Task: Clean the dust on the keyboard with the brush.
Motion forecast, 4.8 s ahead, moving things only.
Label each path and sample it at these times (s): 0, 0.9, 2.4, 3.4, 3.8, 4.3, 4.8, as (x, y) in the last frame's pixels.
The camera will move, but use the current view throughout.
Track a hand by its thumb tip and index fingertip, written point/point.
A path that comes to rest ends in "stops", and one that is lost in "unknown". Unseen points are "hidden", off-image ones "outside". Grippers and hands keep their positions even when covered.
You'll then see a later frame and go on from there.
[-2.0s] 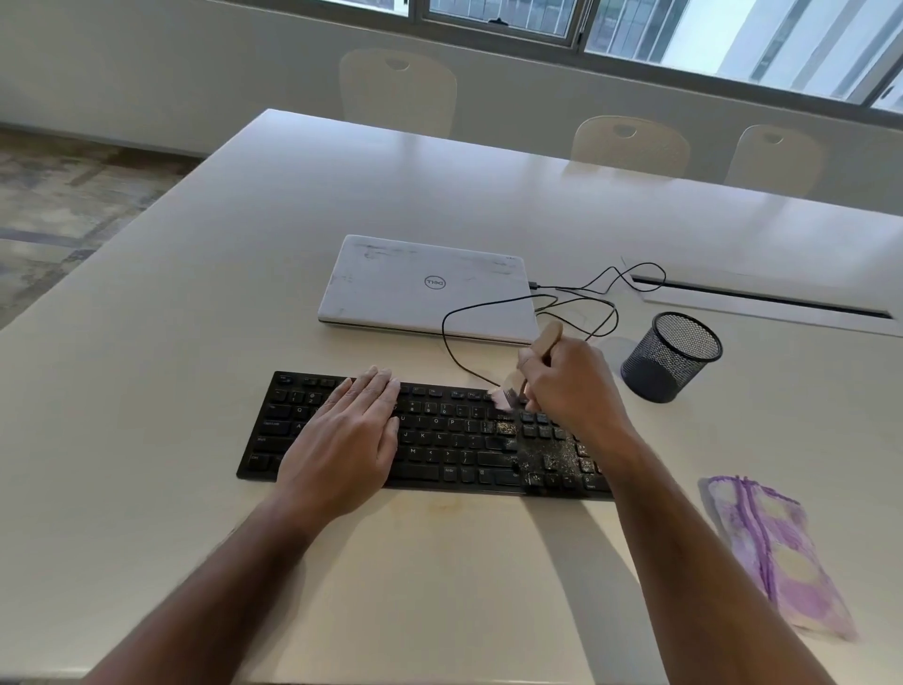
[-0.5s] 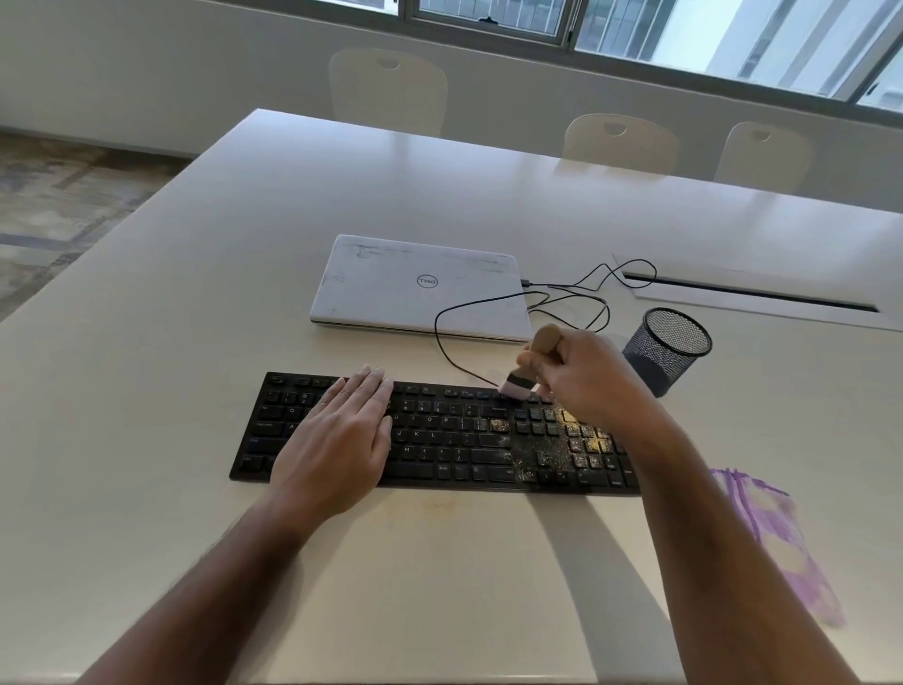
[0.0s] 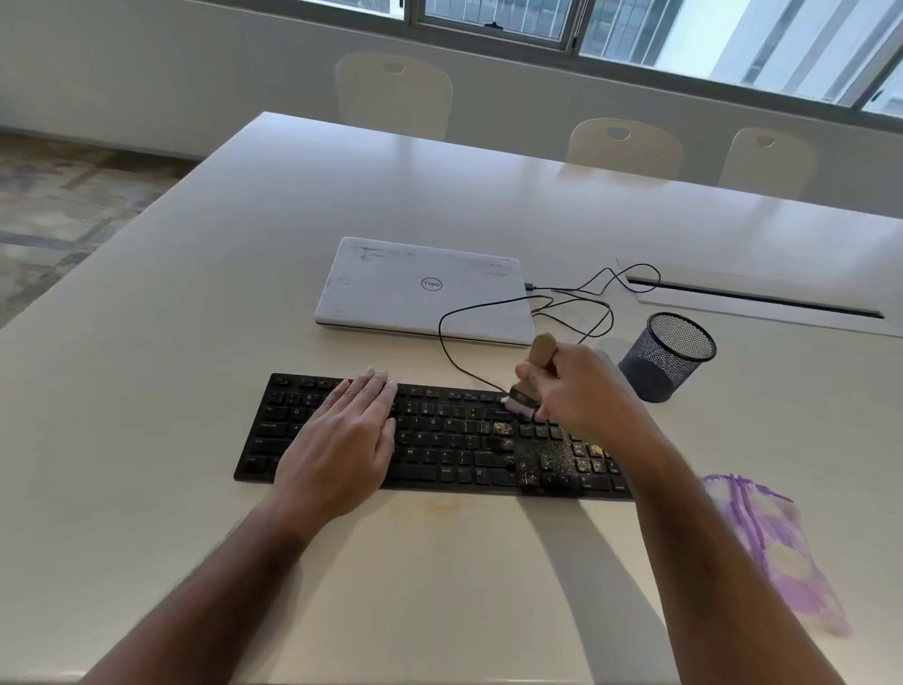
wooden-handled paintbrush: (531, 376) (538, 395) (502, 392) (477, 388) (487, 385) (500, 374) (506, 383)
right hand: (518, 367)/(525, 380) (538, 371)/(552, 409) (488, 380)/(500, 401) (475, 370)/(486, 403) (489, 361)/(499, 398) (497, 350)/(501, 384) (507, 357)/(512, 389)

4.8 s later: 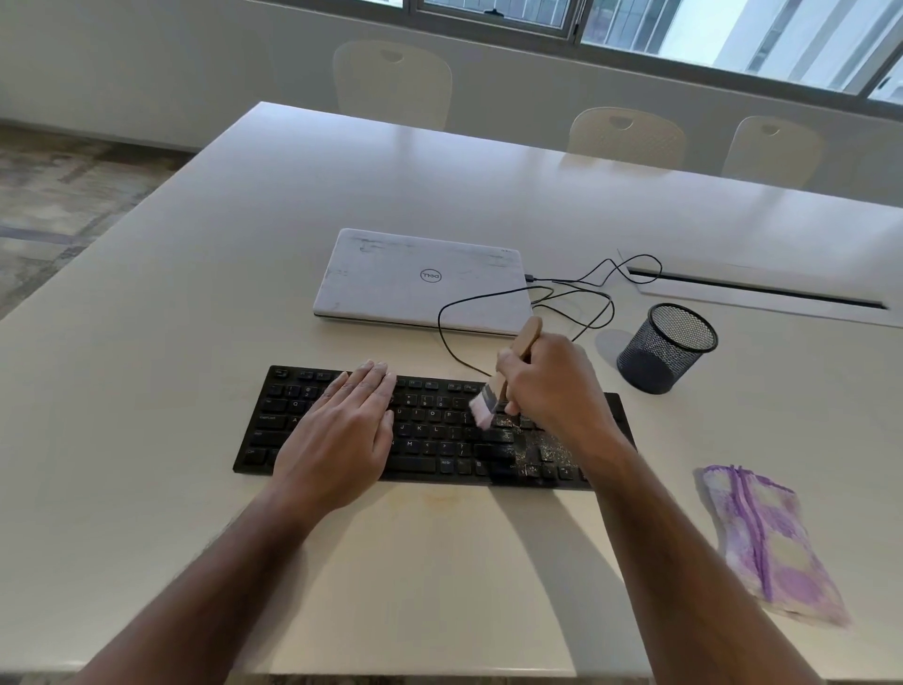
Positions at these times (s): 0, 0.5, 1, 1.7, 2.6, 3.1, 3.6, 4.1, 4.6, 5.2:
wooden-handled paintbrush: (505, 374) (506, 377) (491, 359) (480, 367) (518, 367) (462, 362) (535, 366) (463, 373) (514, 384) (527, 384)
right hand: (507, 349)/(512, 381) (507, 355)/(517, 391) (488, 339)/(485, 369) (475, 347)/(479, 383) (516, 344)/(518, 376) (452, 361)/(456, 372) (528, 353)/(538, 379) (450, 375)/(451, 388) (502, 380)/(518, 396) (518, 381)/(526, 396)

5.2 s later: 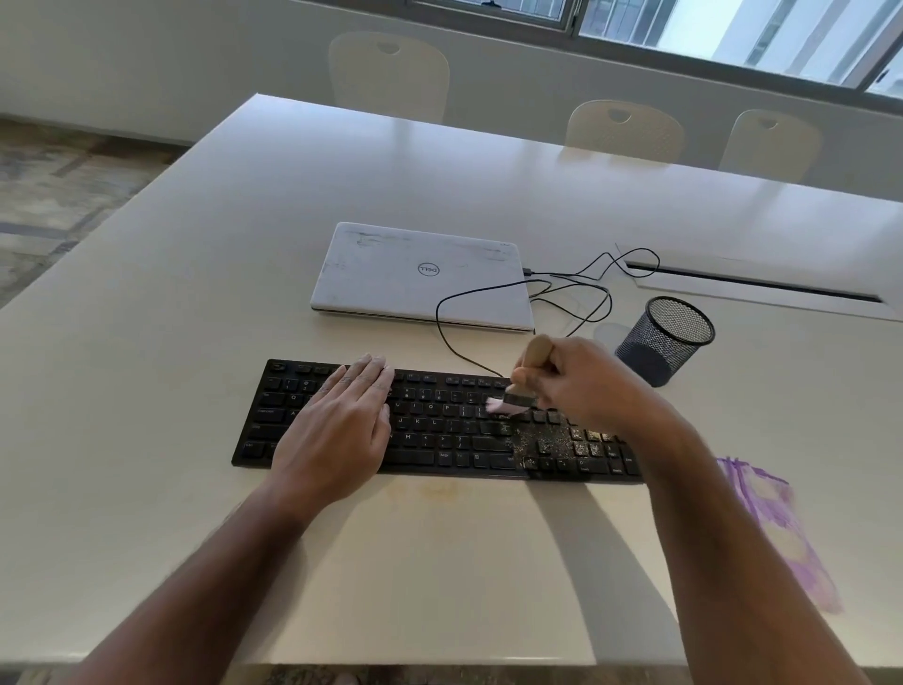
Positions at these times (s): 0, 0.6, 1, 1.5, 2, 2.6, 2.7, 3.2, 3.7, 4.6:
wooden-handled paintbrush: (525, 377) (544, 394) (547, 386) (542, 377) (524, 385) (510, 373) (507, 384) (501, 385) (491, 375) (463, 370)
right hand: (517, 374)/(524, 389) (542, 366)/(549, 395) (543, 361)/(550, 391) (536, 355)/(540, 383) (519, 363)/(524, 394) (505, 352)/(506, 380) (501, 362)/(504, 391) (497, 360)/(503, 395) (485, 355)/(488, 388) (459, 349)/(461, 381)

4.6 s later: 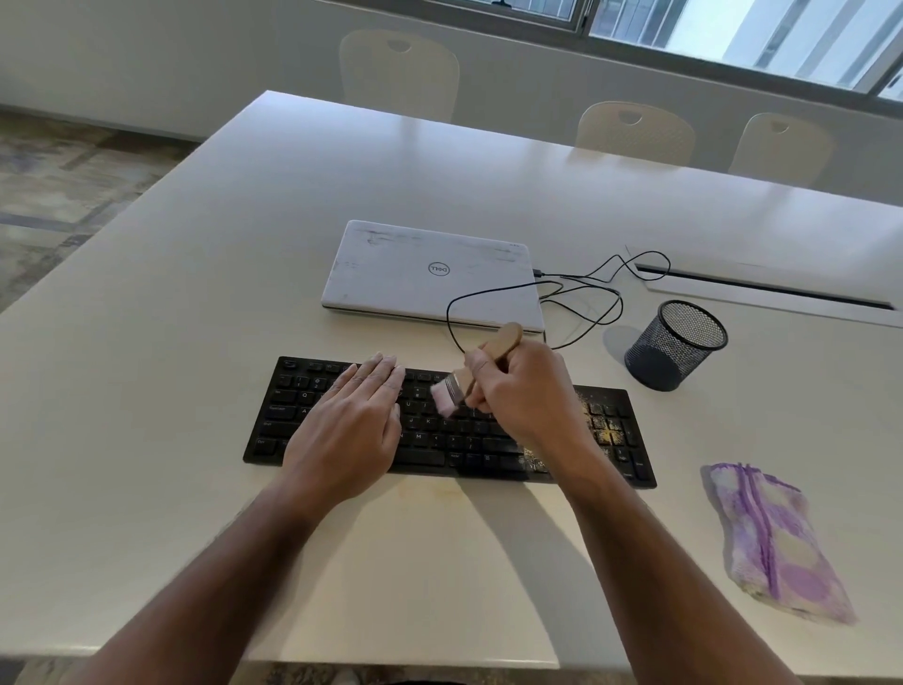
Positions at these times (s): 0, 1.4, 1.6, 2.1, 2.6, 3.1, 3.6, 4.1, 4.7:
wooden-handled paintbrush: (476, 371) (455, 393) (505, 396) (520, 395) (547, 400) (560, 414) (525, 393) (466, 394) (444, 405)
right hand: (472, 350)/(473, 382) (443, 392)/(455, 407) (488, 389)/(513, 404) (509, 395)/(517, 407) (537, 391)/(547, 414) (561, 389)/(566, 426) (518, 381)/(517, 402) (452, 390)/(469, 410) (441, 377)/(457, 412)

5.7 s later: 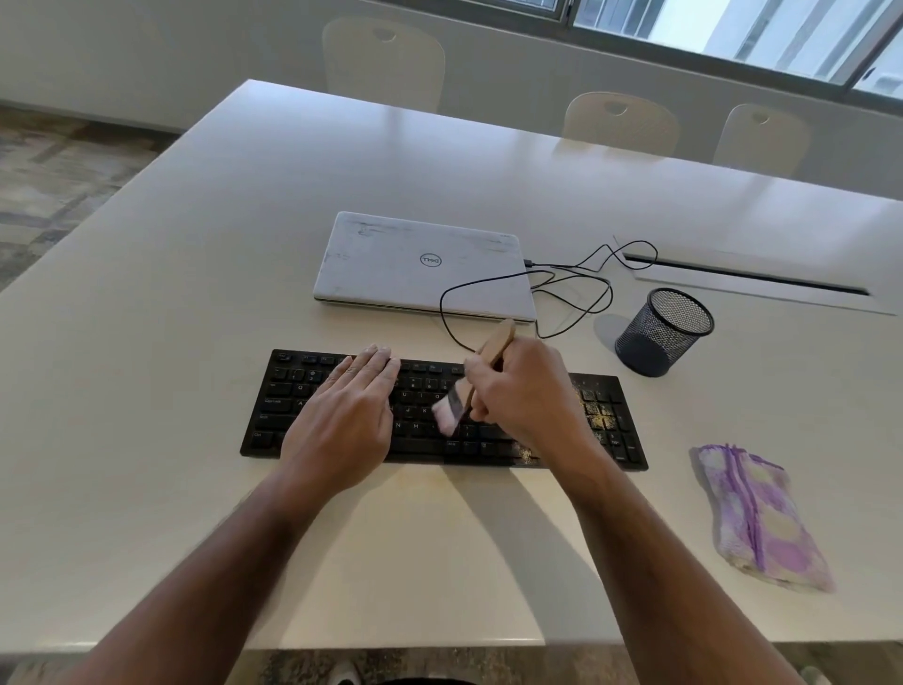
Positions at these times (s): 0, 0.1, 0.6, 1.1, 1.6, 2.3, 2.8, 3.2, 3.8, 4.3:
wooden-handled paintbrush: (473, 379) (482, 370) (488, 388) (502, 385) (520, 379) (473, 396) (511, 387) (551, 397) (557, 402) (562, 408)
right hand: (472, 355)/(478, 385) (476, 349)/(482, 380) (490, 362)/(494, 391) (498, 365)/(504, 395) (516, 354)/(520, 381) (460, 394)/(476, 412) (505, 387)/(513, 404) (544, 392)/(553, 406) (557, 383)/(564, 413) (556, 383)/(567, 412)

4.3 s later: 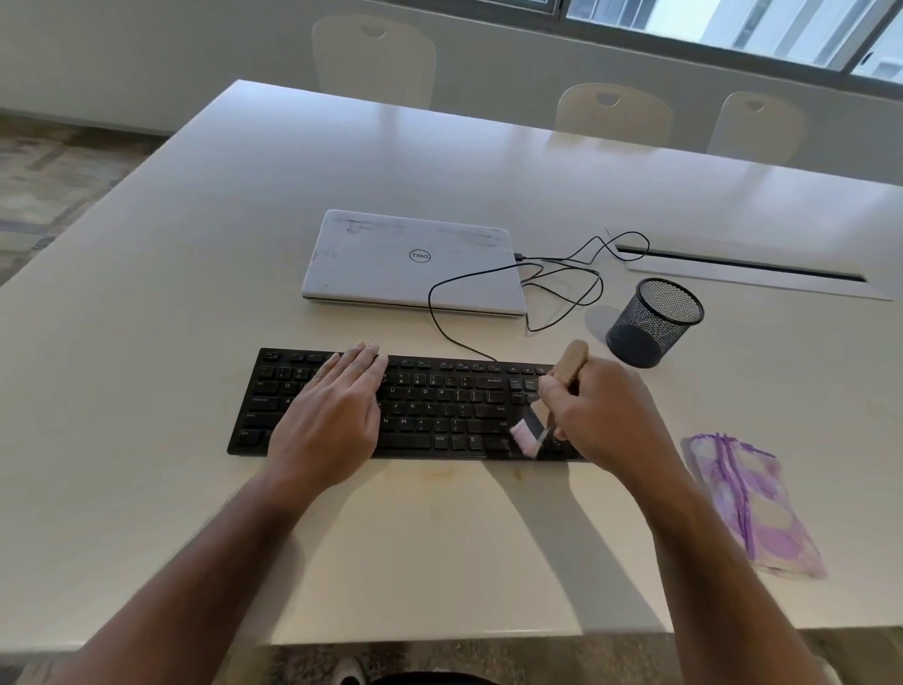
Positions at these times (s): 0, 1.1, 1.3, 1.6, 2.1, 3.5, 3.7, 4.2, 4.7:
wooden-handled paintbrush: (549, 400) (422, 386) (433, 389) (439, 399) (478, 373) (501, 395) (463, 407) (550, 363) (557, 403)
right hand: (543, 375)/(554, 404) (415, 366)/(423, 391) (431, 362)/(440, 390) (436, 372)/(445, 397) (472, 351)/(477, 375) (492, 393)/(503, 411) (456, 407)/(460, 424) (544, 346)/(543, 366) (554, 381)/(551, 406)

